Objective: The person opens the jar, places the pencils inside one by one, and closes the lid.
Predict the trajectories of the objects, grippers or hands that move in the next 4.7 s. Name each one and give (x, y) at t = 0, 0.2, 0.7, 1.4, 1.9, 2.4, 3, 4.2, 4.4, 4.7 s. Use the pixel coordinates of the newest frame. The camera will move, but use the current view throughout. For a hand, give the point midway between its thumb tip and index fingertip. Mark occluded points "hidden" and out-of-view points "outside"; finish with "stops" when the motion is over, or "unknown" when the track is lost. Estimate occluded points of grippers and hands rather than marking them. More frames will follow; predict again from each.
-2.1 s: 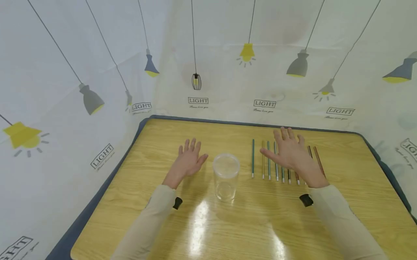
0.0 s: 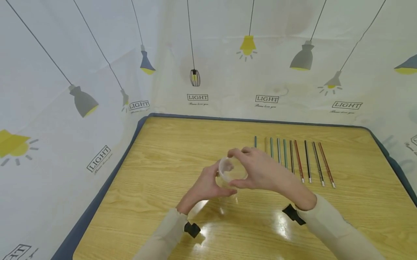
clear plastic jar: (228, 182) (228, 182) (229, 180) (229, 181) (228, 180) (230, 179) (227, 176) (226, 174) stops
clear round jar lid: (233, 170) (233, 172) (237, 170) (240, 174) (240, 174) (265, 160) (273, 193) (253, 211) stops
left hand: (234, 175) (235, 176) (235, 176) (236, 175) (237, 176) (231, 173) (230, 172) (230, 168) stops
right hand: (229, 169) (230, 171) (231, 165) (233, 170) (235, 171) (256, 159) (262, 188) (247, 205) (251, 181) (258, 147)

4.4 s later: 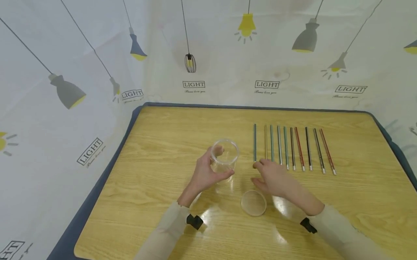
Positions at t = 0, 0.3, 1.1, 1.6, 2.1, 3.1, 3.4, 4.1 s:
teal pencil: (255, 144) (255, 144) (252, 147) (251, 134) (239, 112) (226, 154) (227, 164) (227, 164)
right hand: (251, 172) (257, 137) (254, 140) (250, 130) (239, 112) (225, 140) (227, 140) (264, 129)

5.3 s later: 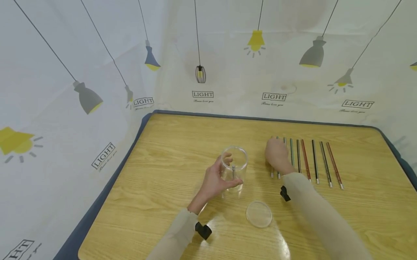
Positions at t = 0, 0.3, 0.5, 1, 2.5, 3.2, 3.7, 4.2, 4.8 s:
yellow pencil: (272, 157) (272, 157) (269, 157) (269, 130) (254, 149) (253, 161) hidden hidden hidden
right hand: (268, 150) (266, 150) (266, 150) (265, 124) (243, 148) (243, 150) (277, 137) (276, 142) (277, 149)

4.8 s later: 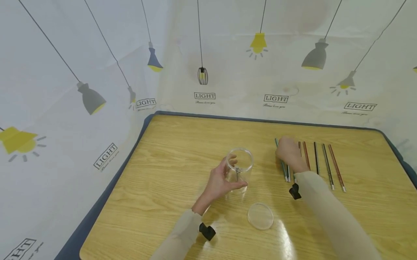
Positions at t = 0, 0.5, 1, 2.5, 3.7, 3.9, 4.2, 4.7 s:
teal pencil: (281, 160) (281, 160) (281, 160) (248, 141) (243, 166) (240, 164) stops
right hand: (279, 150) (277, 148) (276, 152) (245, 134) (237, 149) (242, 143) (272, 131) (287, 153)

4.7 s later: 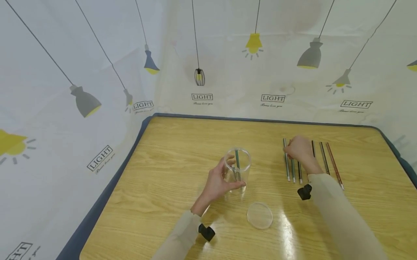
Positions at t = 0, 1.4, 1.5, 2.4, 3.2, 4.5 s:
teal pencil: (286, 160) (267, 136) (263, 132) (241, 141) (238, 165) (238, 165)
right hand: (285, 152) (263, 131) (259, 127) (238, 139) (245, 137) (289, 155)

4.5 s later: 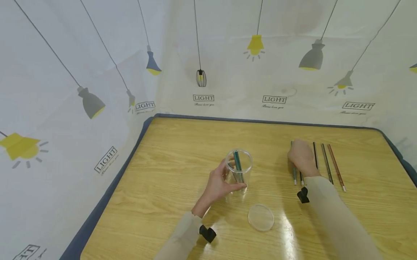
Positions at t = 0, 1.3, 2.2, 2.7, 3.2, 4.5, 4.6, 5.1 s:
teal pencil: (294, 163) (275, 159) (270, 127) (245, 140) (239, 154) (241, 166) stops
right hand: (290, 156) (277, 154) (268, 121) (245, 131) (240, 139) (297, 154) stops

